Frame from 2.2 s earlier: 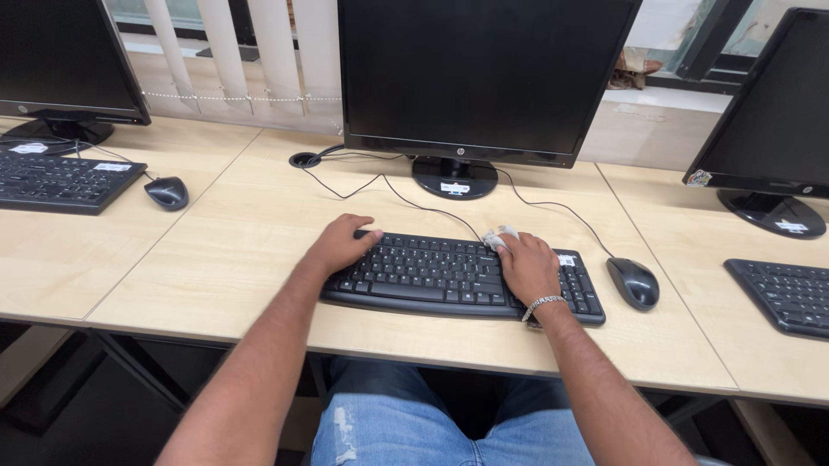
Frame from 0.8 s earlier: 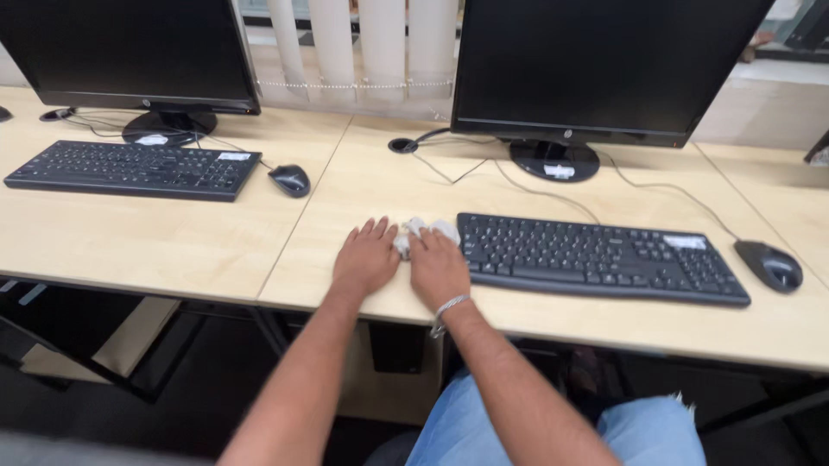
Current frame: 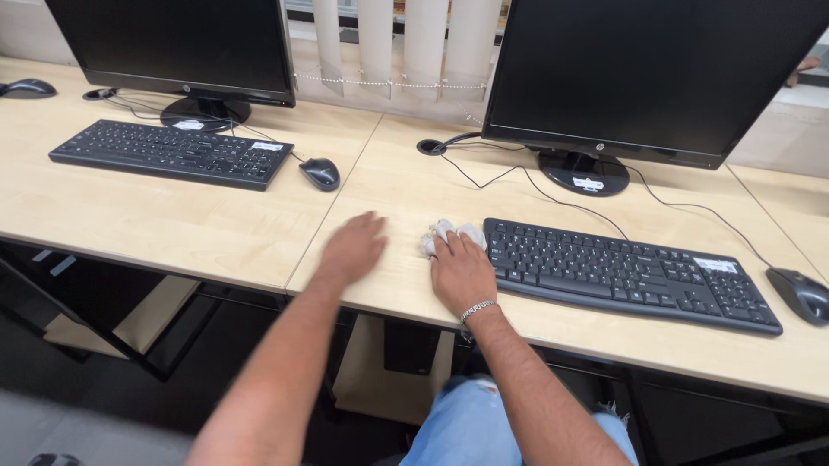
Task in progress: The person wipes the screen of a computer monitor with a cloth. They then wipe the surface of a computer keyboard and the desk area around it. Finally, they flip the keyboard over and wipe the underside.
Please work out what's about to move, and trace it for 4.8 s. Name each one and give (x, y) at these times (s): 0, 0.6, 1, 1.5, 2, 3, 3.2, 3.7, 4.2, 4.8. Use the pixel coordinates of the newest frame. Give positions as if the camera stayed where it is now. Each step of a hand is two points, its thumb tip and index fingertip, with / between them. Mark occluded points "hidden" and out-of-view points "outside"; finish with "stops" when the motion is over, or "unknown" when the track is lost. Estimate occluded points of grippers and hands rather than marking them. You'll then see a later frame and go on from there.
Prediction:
light grey cloth: (452, 239) (433, 227) (386, 219) (375, 206) (375, 208) (380, 207) (375, 211) (375, 209) (374, 215) (356, 206)
left hand: (385, 238)/(382, 216) (301, 229)/(305, 215) (265, 221)/(253, 191) (266, 219)/(267, 198) (266, 222)/(269, 202) (196, 196)/(177, 180) (204, 208)/(188, 190) (193, 206)/(182, 189) (170, 192)/(163, 193) (146, 195)/(129, 181)
right hand: (434, 259)/(440, 237) (394, 246)/(419, 221) (350, 228)/(375, 211) (341, 223)/(361, 204) (341, 226)/(360, 207) (340, 225)/(368, 206) (335, 228)/(365, 208) (331, 227)/(362, 205) (331, 226)/(361, 210) (317, 219)/(343, 201)

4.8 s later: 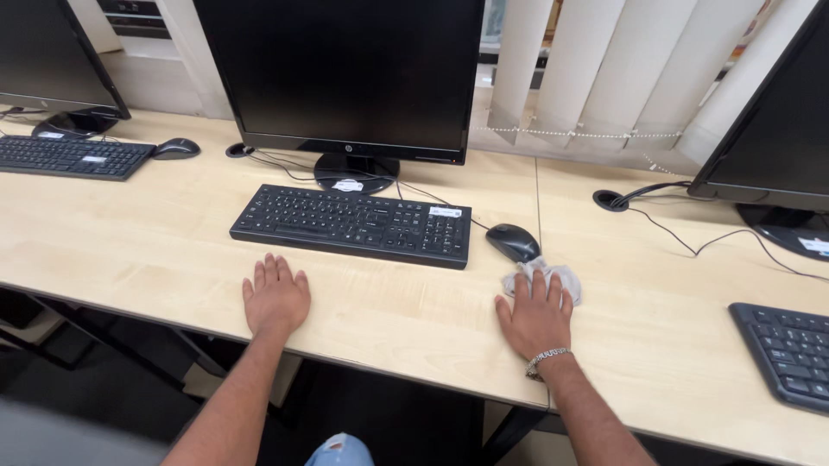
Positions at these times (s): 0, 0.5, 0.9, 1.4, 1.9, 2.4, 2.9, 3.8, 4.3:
light grey cloth: (544, 282) (543, 285) (544, 281) (549, 286) (553, 289) (519, 269) (506, 267) stops
left hand: (299, 276)/(275, 258) (295, 263)/(278, 250) (267, 263)/(246, 242) (268, 264)/(251, 243) (266, 269)/(249, 249) (278, 266)/(263, 247) (255, 244)/(240, 221) (258, 244)/(245, 223) (258, 248)/(246, 226)
right hand: (500, 299)/(521, 274) (497, 301)/(523, 275) (500, 304)/(526, 273) (503, 305)/(530, 275) (507, 307)/(534, 276) (481, 276)/(503, 253) (463, 274)/(492, 253) (466, 277)/(497, 255) (468, 279)/(499, 258)

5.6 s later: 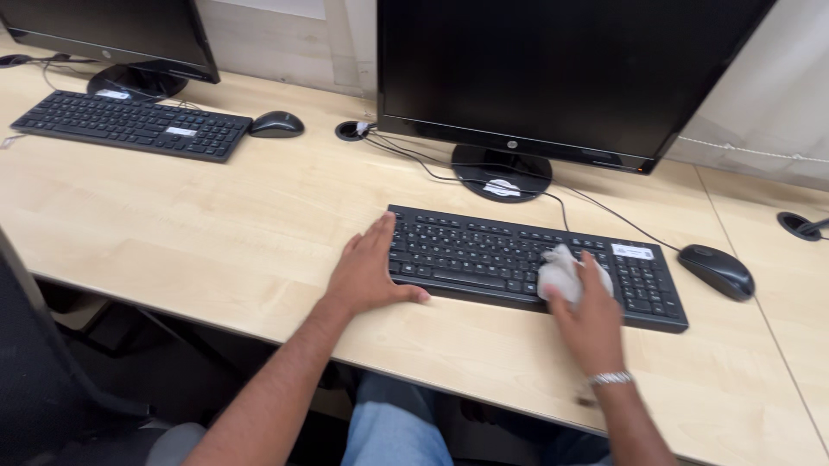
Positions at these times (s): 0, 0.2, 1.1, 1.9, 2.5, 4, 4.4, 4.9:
light grey cloth: (571, 277) (480, 241) (450, 231) (455, 240) (459, 238) (424, 241) (415, 221) (416, 272)
black rectangular keyboard: (531, 267) (536, 269) (526, 267) (528, 278) (530, 278) (551, 275) stops
left hand: (430, 303)/(388, 212) (426, 310)/(391, 215) (404, 237)/(391, 209) (412, 243)/(403, 217) (415, 246)/(407, 220) (396, 230)/(396, 206) (396, 230)/(395, 205) (402, 228)/(407, 216)
right hand: (556, 290)/(585, 257) (460, 249)/(462, 233) (423, 243)/(440, 214) (428, 248)/(441, 229) (434, 246)/(447, 225) (417, 264)/(421, 233) (403, 243)/(406, 216) (420, 288)/(411, 259)

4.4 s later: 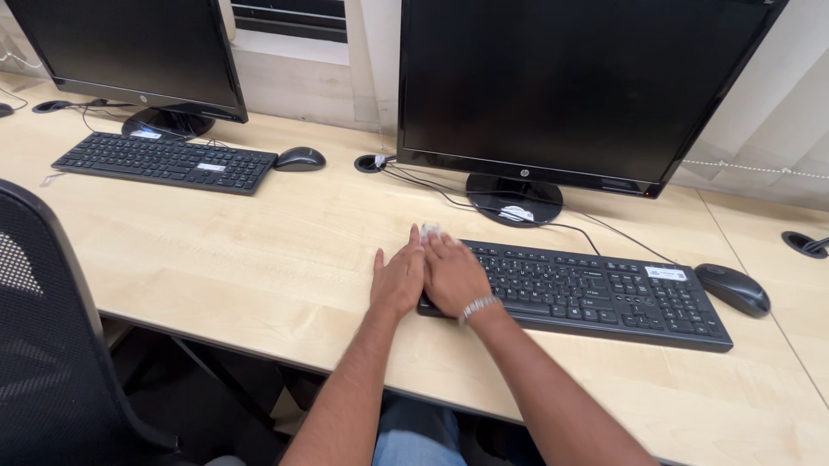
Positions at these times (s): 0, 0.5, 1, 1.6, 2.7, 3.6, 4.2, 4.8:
light grey cloth: (434, 241) (437, 289) (469, 295) (471, 262) (481, 240) (534, 208) (533, 211) (528, 270)
left hand: (416, 249)/(413, 226) (422, 248)/(425, 237) (426, 250)/(427, 237) (426, 252)/(427, 236) (458, 227)/(462, 224) (508, 190)/(506, 184) (492, 193)/(502, 189) (507, 271)/(510, 268)
right hand: (424, 262)/(424, 237) (443, 304)/(433, 277) (477, 321)/(464, 291) (467, 251)/(469, 243) (510, 242)/(504, 242) (566, 194)/(580, 195) (584, 206)/(586, 198) (534, 270)/(537, 254)

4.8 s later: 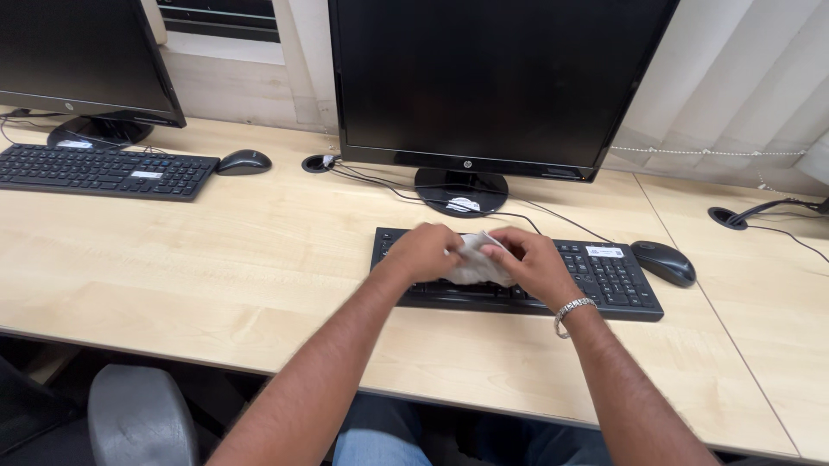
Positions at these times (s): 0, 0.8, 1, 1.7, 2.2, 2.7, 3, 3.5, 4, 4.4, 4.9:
light grey cloth: (478, 259) (483, 243) (470, 244) (482, 248) (519, 248) (527, 250) (528, 254) (532, 253) (532, 249) (517, 241) (455, 240)
left hand: (458, 261)/(461, 258) (456, 206)/(462, 211) (451, 193)/(462, 200) (446, 225)/(465, 216) (373, 234)/(368, 227) (372, 234)/(369, 231) (373, 236)/(372, 231) (376, 240)/(372, 231) (386, 242)/(376, 224) (382, 234)/(377, 223) (378, 218)/(385, 223)
right hand: (482, 258)/(485, 243) (526, 206)/(519, 210) (498, 241)/(497, 230) (531, 240)/(513, 230) (515, 273)/(508, 257) (503, 274)/(510, 249) (500, 275)/(512, 247) (501, 274)/(515, 243) (500, 271)/(517, 240) (483, 242)/(498, 245) (422, 241)/(438, 226)

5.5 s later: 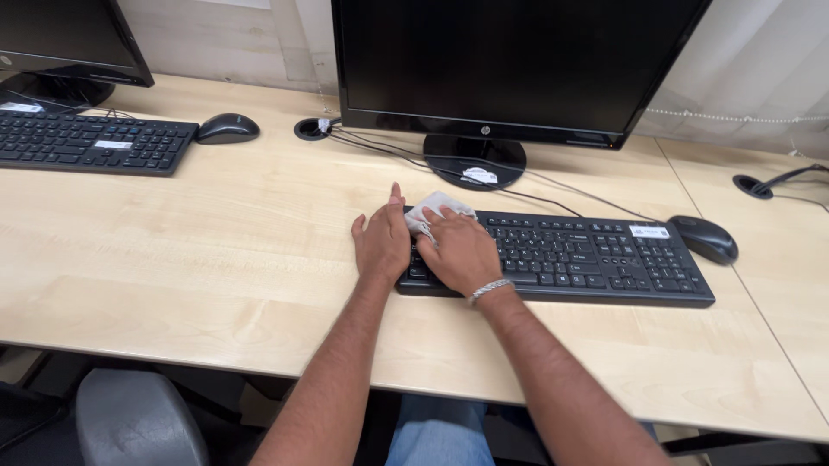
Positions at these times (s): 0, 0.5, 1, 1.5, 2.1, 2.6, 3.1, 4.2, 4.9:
light grey cloth: (438, 216) (441, 210) (449, 212) (469, 212) (487, 213) (508, 215) (513, 211) (524, 210) (559, 205)
left hand: (395, 200)/(397, 187) (402, 204)/(401, 191) (403, 205)/(408, 200) (404, 207)/(407, 201) (406, 205)/(408, 200) (424, 208)/(409, 191) (433, 204)/(424, 191) (465, 203)/(442, 187) (468, 217)/(449, 192)
right hand: (421, 235)/(424, 213) (420, 230)/(421, 207) (433, 230)/(437, 214) (450, 225)/(460, 208) (453, 224)/(467, 228) (489, 223)/(498, 209) (496, 226)/(508, 216) (504, 217)/(515, 215) (546, 218)/(557, 218)

